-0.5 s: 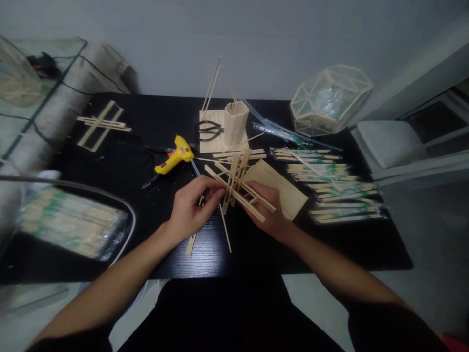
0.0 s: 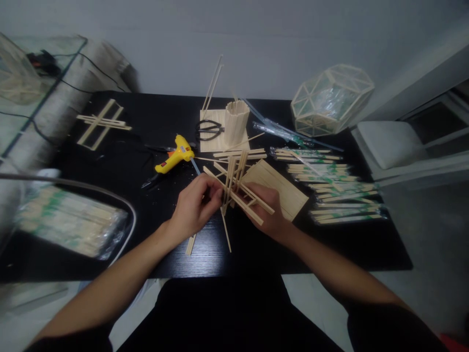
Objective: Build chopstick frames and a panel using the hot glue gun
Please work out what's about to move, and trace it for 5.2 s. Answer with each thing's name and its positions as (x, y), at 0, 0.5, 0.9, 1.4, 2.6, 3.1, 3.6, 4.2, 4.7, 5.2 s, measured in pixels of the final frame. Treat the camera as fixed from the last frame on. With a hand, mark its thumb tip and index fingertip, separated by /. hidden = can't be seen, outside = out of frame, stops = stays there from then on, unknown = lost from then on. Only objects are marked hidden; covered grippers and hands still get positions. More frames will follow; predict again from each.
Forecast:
left hand: (219, 191)/(220, 194) (216, 188)/(214, 191) (214, 186)/(213, 190) (202, 186)/(201, 198) (219, 190)/(212, 200) (223, 190)/(222, 185) (226, 195)/(229, 187) (225, 193)/(225, 190) (222, 194)/(221, 195) (219, 191)/(215, 195)
right hand: (232, 196)/(231, 195) (233, 196)/(232, 195) (234, 196)/(232, 193) (232, 188)/(238, 200) (233, 184)/(233, 195) (231, 186)/(236, 199) (231, 191)/(233, 194) (234, 196)/(232, 195) stops

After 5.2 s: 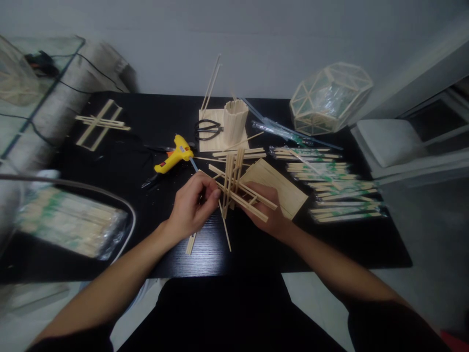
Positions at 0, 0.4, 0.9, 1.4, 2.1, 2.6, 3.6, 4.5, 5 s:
cross-shaped chopstick wheel frame: (236, 185) (237, 183) (239, 179) (255, 162) (262, 156) (268, 151) (268, 154) (254, 162) (243, 173)
single thin wooden stick: (223, 218) (223, 218) (223, 218) (223, 218) (223, 217) (225, 214) (239, 173) stops
left hand: (218, 190)/(214, 194) (213, 186)/(209, 190) (219, 189)/(213, 187) (232, 215)/(228, 217) (223, 204)/(212, 204) (225, 204)/(222, 206) (234, 176)/(230, 180) (230, 174)/(229, 175) (230, 176)/(232, 175)
right hand: (232, 197)/(230, 196) (234, 192)/(232, 191) (233, 186)/(237, 194) (247, 168)/(247, 170) (255, 162)/(251, 161) (265, 156)/(260, 158) (271, 158)/(266, 158) (261, 166)/(254, 162) (250, 176)/(245, 173)

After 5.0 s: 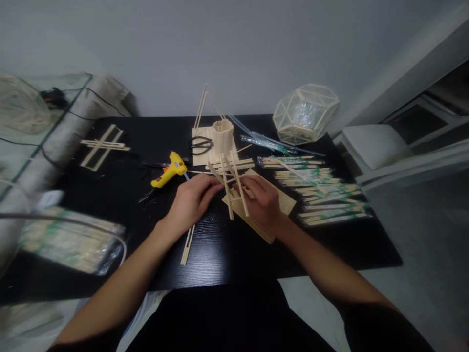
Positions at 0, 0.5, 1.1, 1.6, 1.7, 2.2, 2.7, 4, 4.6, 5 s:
cross-shaped chopstick wheel frame: (232, 184) (226, 184) (231, 182) (226, 184) (226, 184) (225, 186) (224, 184) stops
left hand: (220, 187)/(222, 186) (213, 186)/(212, 184) (206, 184)/(205, 182) (205, 183)/(205, 180) (205, 184)/(206, 181) (208, 187)/(210, 184) stops
right hand: (238, 186)/(233, 183) (239, 179)/(239, 176) (241, 176)/(243, 176) (235, 181)/(237, 180) (235, 182)/(237, 181) (232, 185)/(235, 183) (239, 178)/(241, 182) (238, 179)/(237, 184) stops

